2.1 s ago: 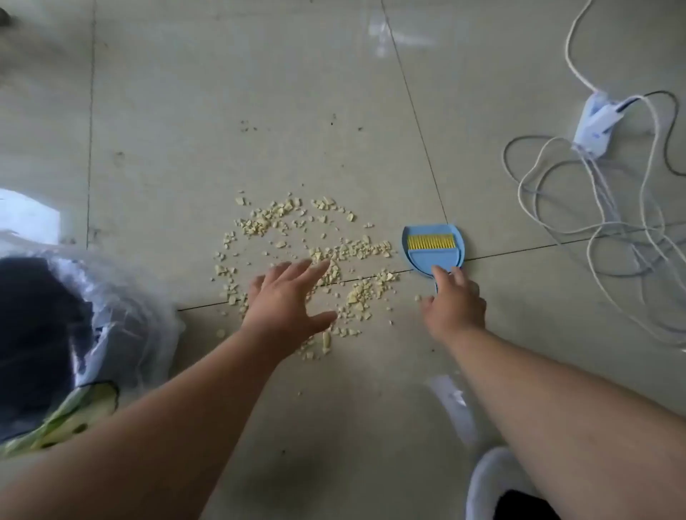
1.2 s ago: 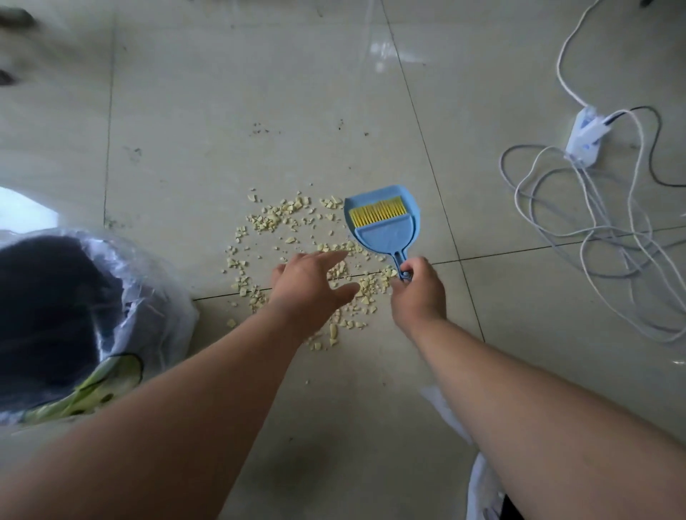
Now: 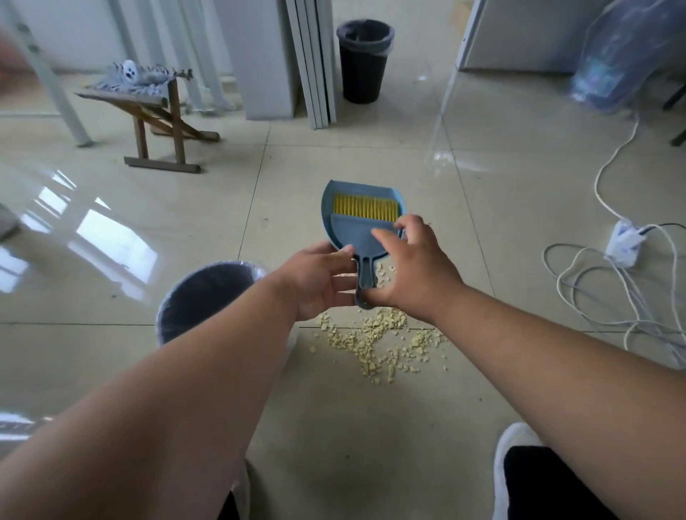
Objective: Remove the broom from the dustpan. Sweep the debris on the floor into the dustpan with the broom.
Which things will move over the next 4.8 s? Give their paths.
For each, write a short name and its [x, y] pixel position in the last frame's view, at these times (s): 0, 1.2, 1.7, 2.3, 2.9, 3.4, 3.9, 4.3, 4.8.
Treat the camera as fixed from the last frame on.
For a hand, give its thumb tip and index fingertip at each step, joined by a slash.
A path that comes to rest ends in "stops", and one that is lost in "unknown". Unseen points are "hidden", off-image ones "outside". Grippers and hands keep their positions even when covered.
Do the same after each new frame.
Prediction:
small blue dustpan: [362, 219] [353, 272] [352, 277] [362, 284] [345, 297] [325, 331] [296, 355] [276, 349] [269, 359]
blue hand broom with yellow bristles: [363, 222] [357, 277] [354, 282] [367, 290] [365, 292] [380, 300] [356, 341] [327, 346] [310, 344]
left hand: [352, 252]/[363, 250] [357, 298]/[355, 296] [355, 306]/[354, 299] [365, 311]/[362, 306] [347, 323]/[347, 313] [308, 356]/[313, 345] [275, 382]/[278, 379] [256, 374]/[260, 368] [253, 377]/[256, 378]
right hand: [357, 292]/[380, 226] [352, 336]/[354, 324] [352, 340]/[354, 295] [358, 340]/[365, 317] [375, 317]/[381, 317] [396, 312]/[396, 315] [365, 334]/[372, 338] [336, 337]/[343, 343] [323, 336]/[326, 342]

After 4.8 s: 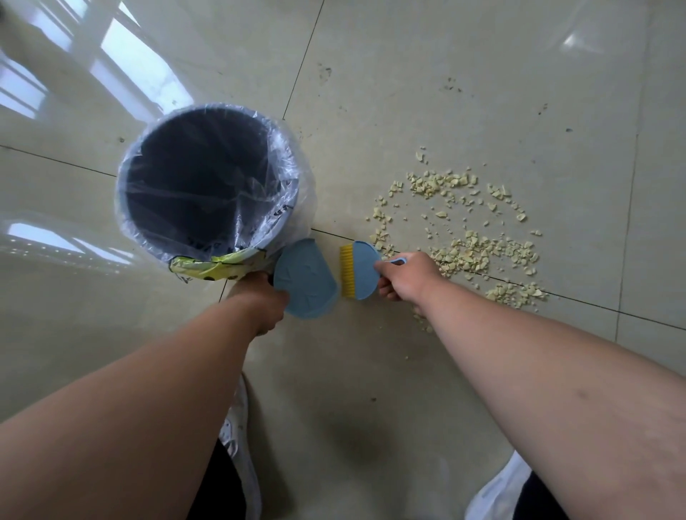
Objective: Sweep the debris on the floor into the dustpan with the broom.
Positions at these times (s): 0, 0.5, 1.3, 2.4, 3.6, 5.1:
small blue dustpan: [304, 280] [324, 274] [333, 268] [331, 267] [349, 232] [342, 242]
blue hand broom with yellow bristles: [359, 270] [398, 267] [378, 239] [433, 241] [422, 213] [437, 244]
left hand: [282, 297]/[285, 296] [298, 292]/[300, 293] [306, 287]/[309, 286] [305, 288]/[312, 275] [331, 259]/[324, 253] [326, 266]/[328, 257]
right hand: [379, 264]/[381, 273] [419, 262]/[420, 269] [397, 239]/[397, 244] [452, 251]/[460, 228] [441, 224]/[449, 205] [456, 260]/[466, 234]

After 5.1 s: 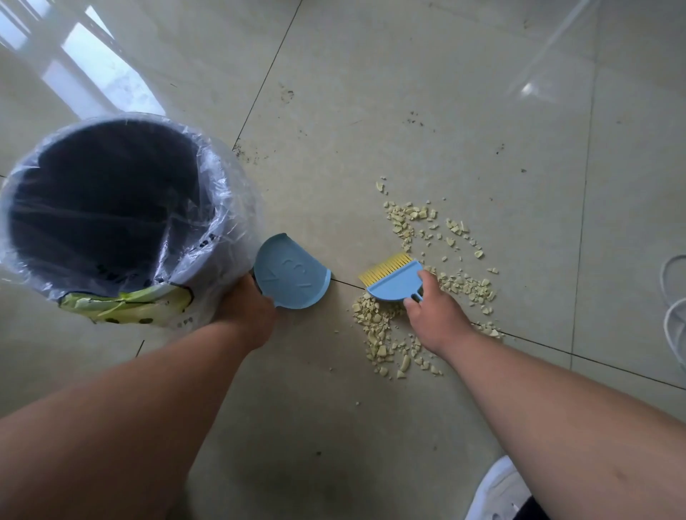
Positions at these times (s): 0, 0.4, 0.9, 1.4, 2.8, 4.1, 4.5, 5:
small blue dustpan: [290, 273] [306, 246] [315, 230] [328, 240] [360, 223] [358, 234] [350, 243] [338, 283]
blue hand broom with yellow bristles: [392, 279] [364, 228] [370, 185] [403, 221] [465, 199] [502, 232] [465, 253] [424, 274]
left hand: [271, 300]/[273, 290] [286, 275]/[281, 257] [294, 256]/[288, 236] [305, 259]/[310, 240] [331, 223]/[332, 228] [326, 226]/[331, 234] [308, 243]/[303, 253] [306, 278]/[310, 282]
right hand: [411, 298]/[423, 270] [379, 244]/[385, 225] [383, 199]/[389, 185] [416, 236]/[424, 226] [483, 212]/[481, 217] [517, 254]/[512, 244] [472, 268]/[471, 260] [438, 292]/[437, 274]

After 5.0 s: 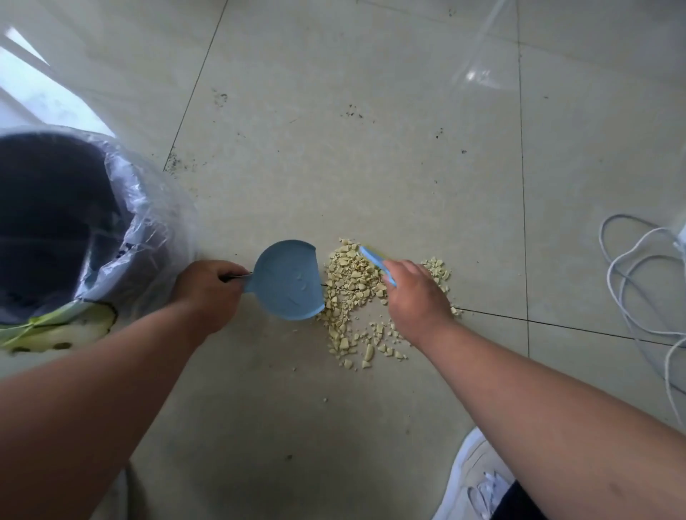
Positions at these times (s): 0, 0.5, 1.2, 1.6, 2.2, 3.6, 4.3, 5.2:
small blue dustpan: [287, 280] [270, 307] [266, 311] [273, 308] [275, 312] [275, 321] [275, 317] [270, 322]
blue hand broom with yellow bristles: [374, 261] [466, 262] [389, 273] [471, 273] [426, 299] [417, 320] [428, 359] [388, 349]
left hand: [254, 280]/[256, 282] [229, 307]/[232, 311] [226, 310]/[236, 304] [233, 304]/[240, 309] [239, 307]/[244, 307] [244, 314]/[241, 325] [235, 308]/[238, 312] [231, 313]/[233, 313]
right hand: [389, 276]/[387, 259] [479, 277]/[475, 281] [401, 285]/[399, 286] [488, 287]/[483, 296] [435, 311]/[432, 320] [424, 328]/[418, 339] [448, 349]/[443, 369] [413, 341]/[409, 349]

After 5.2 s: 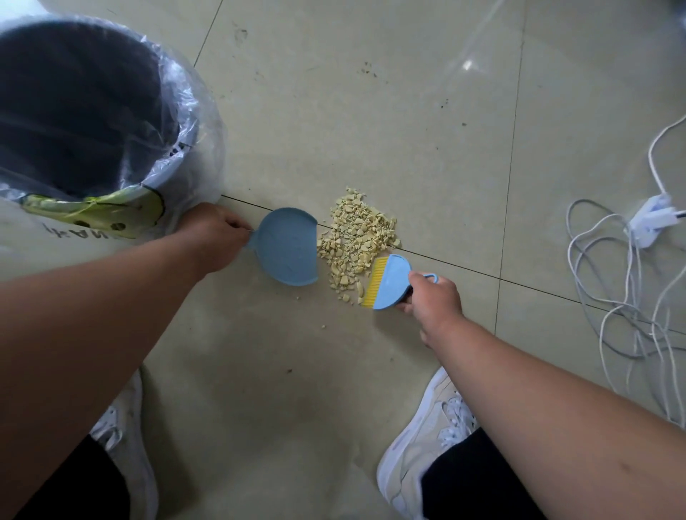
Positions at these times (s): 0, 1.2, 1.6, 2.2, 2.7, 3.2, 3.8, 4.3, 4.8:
small blue dustpan: [286, 247] [289, 226] [288, 214] [278, 205] [281, 202] [271, 206] [274, 217] [264, 242] [277, 243]
blue hand broom with yellow bristles: [387, 282] [373, 277] [320, 313] [338, 288] [321, 288] [304, 280] [349, 258] [319, 242] [346, 228]
left hand: [252, 234]/[254, 235] [253, 222]/[257, 226] [252, 213]/[255, 214] [242, 209]/[248, 210] [242, 206]/[248, 205] [234, 211]/[242, 211] [234, 218]/[240, 219] [226, 237]/[230, 242] [235, 241]/[243, 246]
right hand: [409, 276]/[405, 282] [394, 260]/[402, 264] [340, 294]/[348, 298] [360, 270]/[366, 276] [346, 269]/[350, 274] [326, 260]/[330, 267] [374, 243]/[377, 252] [343, 226]/[346, 233] [372, 217]/[374, 221]

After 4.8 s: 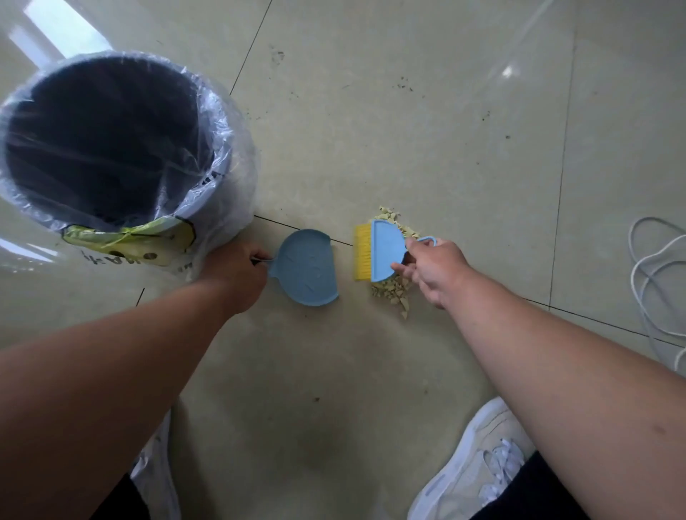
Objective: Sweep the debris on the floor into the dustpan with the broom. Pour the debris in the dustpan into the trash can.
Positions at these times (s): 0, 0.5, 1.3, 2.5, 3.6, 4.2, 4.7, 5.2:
small blue dustpan: [307, 267] [318, 252] [325, 253] [341, 249] [341, 251] [353, 236] [320, 139] [9, 1]
blue hand broom with yellow bristles: [378, 251] [413, 192] [404, 217] [400, 231] [385, 237] [416, 227] [417, 133] outside
pale yellow debris flakes: [394, 284] [394, 284] [394, 284] [382, 258] [345, 255] [360, 238] [330, 145] [15, 7]
left hand: [264, 264]/[272, 270] [276, 251]/[286, 255] [285, 254]/[291, 262] [301, 239]/[306, 247] [299, 256]/[303, 255] [307, 239]/[313, 234] [235, 144]/[249, 140] outside
right hand: [407, 241]/[409, 244] [429, 189]/[429, 198] [419, 229]/[414, 219] [407, 240]/[403, 250] [405, 226]/[397, 241] [449, 209]/[442, 218] [479, 102]/[463, 117] outside

